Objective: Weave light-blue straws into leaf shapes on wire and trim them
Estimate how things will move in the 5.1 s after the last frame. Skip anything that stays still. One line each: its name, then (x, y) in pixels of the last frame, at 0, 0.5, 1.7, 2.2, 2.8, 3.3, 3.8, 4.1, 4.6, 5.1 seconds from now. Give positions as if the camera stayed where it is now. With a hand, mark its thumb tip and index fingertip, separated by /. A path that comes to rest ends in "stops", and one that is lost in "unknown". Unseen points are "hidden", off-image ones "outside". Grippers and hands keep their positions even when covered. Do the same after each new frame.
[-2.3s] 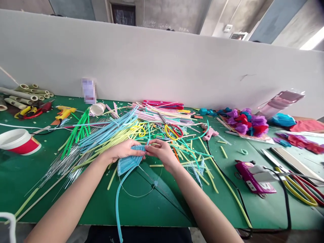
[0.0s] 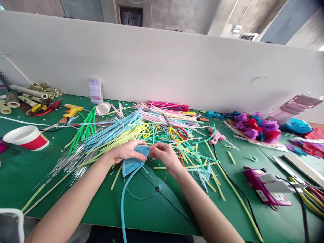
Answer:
light-blue woven leaf on wire: (134, 162) (126, 144) (137, 132) (147, 154) (142, 157) (133, 149) (139, 143) (144, 147) (143, 144) (143, 145)
left hand: (148, 159)/(149, 150) (134, 134)/(132, 132) (147, 135)/(144, 133) (149, 148)/(158, 142) (149, 149)/(152, 142) (147, 145)/(144, 141) (148, 138)/(145, 133) (154, 142)/(148, 139) (153, 141)/(149, 139) (153, 142)/(150, 141)
right hand: (148, 146)/(149, 150) (161, 138)/(155, 138) (151, 142)/(151, 145) (157, 140)/(155, 141) (158, 142)/(156, 140) (186, 135)/(181, 130) (159, 132)/(155, 127) (158, 135)/(154, 131) (151, 132)/(150, 128) (153, 134)/(151, 131)

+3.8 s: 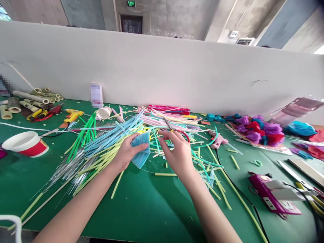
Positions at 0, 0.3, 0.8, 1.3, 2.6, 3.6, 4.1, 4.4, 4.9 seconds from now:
light-blue woven leaf on wire: (141, 149) (146, 154) (144, 151) (145, 151) (143, 142) (135, 166) (135, 161) (135, 159) (137, 157)
scissors with red and yellow handles: (175, 132) (175, 132) (175, 132) (175, 132) (175, 132) (173, 133) (178, 142) (184, 157) (176, 155)
left hand: (150, 145)/(146, 138) (156, 148)/(150, 145) (155, 147)/(150, 145) (155, 149)/(151, 147) (132, 129)/(148, 136) (149, 153)/(151, 153) (147, 151)/(150, 147) (145, 149)/(149, 144) (144, 147)/(148, 140)
right hand: (160, 139)/(157, 133) (160, 142)/(156, 137) (153, 139)/(152, 134) (155, 141)/(153, 137) (162, 151)/(153, 148) (180, 142)/(181, 136) (177, 144)/(180, 145) (176, 163)/(180, 151) (182, 159)/(174, 151)

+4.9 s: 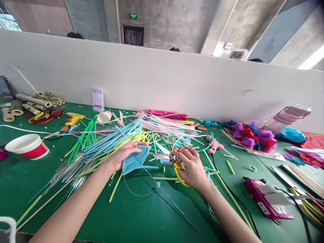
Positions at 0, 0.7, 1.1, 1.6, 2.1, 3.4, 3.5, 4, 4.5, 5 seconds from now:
light-blue woven leaf on wire: (135, 160) (138, 162) (137, 160) (138, 158) (138, 158) (135, 140) (136, 140) (135, 140) (135, 142) (134, 143)
scissors with red and yellow handles: (173, 159) (172, 155) (170, 153) (167, 149) (165, 148) (163, 163) (162, 162) (161, 161) (156, 165) (153, 164)
left hand: (143, 150)/(147, 143) (144, 152)/(149, 144) (144, 150)/(148, 142) (144, 150)/(148, 142) (144, 149)/(147, 142) (129, 134)/(136, 130) stops
right hand: (178, 162)/(171, 154) (175, 156)/(169, 148) (174, 154)/(170, 149) (167, 151)/(171, 146) (165, 151)/(170, 146) (159, 168)/(163, 162) (158, 167)/(162, 160) (156, 165)/(162, 160) (152, 169)/(159, 165) (149, 172)/(158, 164)

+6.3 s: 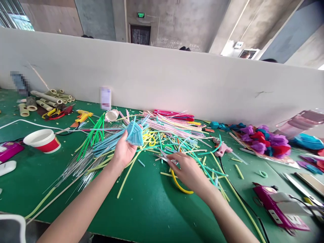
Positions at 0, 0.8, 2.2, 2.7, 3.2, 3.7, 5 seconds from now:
light-blue woven leaf on wire: (135, 134) (155, 146) (161, 150) (159, 150) (154, 152) (153, 150) (158, 152)
scissors with red and yellow handles: (175, 167) (184, 169) stops
left hand: (127, 130)/(136, 125) (155, 151)/(154, 145) (150, 143)/(148, 149) (153, 144)/(152, 144) (158, 149)/(156, 143) (156, 146)/(154, 143) (156, 145)/(157, 141)
right hand: (167, 162)/(164, 160) (172, 146)/(168, 147) (178, 145)/(177, 151) (173, 146)/(170, 150) (168, 150)/(166, 154) (171, 148)/(169, 153) (169, 149)/(165, 151)

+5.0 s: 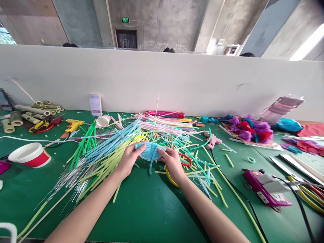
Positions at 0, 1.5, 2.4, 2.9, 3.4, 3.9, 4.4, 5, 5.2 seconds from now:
light-blue woven leaf on wire: (150, 151) (150, 155) (144, 146) (137, 140) (153, 165) (151, 178) (154, 170) stops
single light-blue straw: hidden hidden hidden hidden hidden hidden (133, 122) (163, 144) (170, 147)
left hand: (147, 146)/(148, 141) (147, 145)/(149, 145) (137, 140)/(138, 139) (130, 136)/(131, 134) (138, 140)/(142, 142) (121, 143)/(122, 141) (122, 135)/(123, 134) (146, 152)/(148, 152) (147, 152)/(145, 156)
right hand: (159, 147)/(156, 150) (157, 148)/(154, 148) (155, 153)/(157, 155) (168, 144)/(172, 138) (166, 143)/(166, 143) (157, 150)/(158, 150) (161, 149)/(161, 144) (182, 138)/(178, 140) (194, 136)/(189, 140)

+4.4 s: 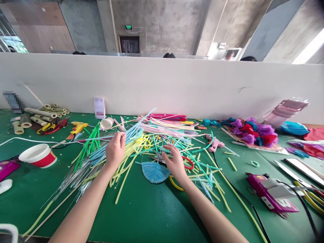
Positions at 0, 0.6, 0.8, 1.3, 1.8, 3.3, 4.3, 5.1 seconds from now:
light-blue woven leaf on wire: (155, 172) (155, 172) (155, 172) (155, 172) (155, 172) (152, 172) (150, 178) (151, 186)
single light-blue straw: (136, 124) (164, 146) (172, 150) (178, 151) (183, 147) (173, 151) (173, 155) (163, 149)
left hand: (125, 137)/(126, 136) (148, 154)/(150, 154) (149, 154)/(147, 158) (148, 162)/(149, 162) (151, 159)/(149, 161) (142, 154)/(145, 152) (149, 154)/(149, 152) (153, 157)/(153, 160)
right hand: (163, 151)/(163, 147) (183, 140)/(179, 143) (195, 139)/(191, 143) (190, 140)/(185, 144) (186, 141)/(183, 147) (166, 155)/(166, 156) (158, 159)/(160, 161) (158, 162)/(156, 167)

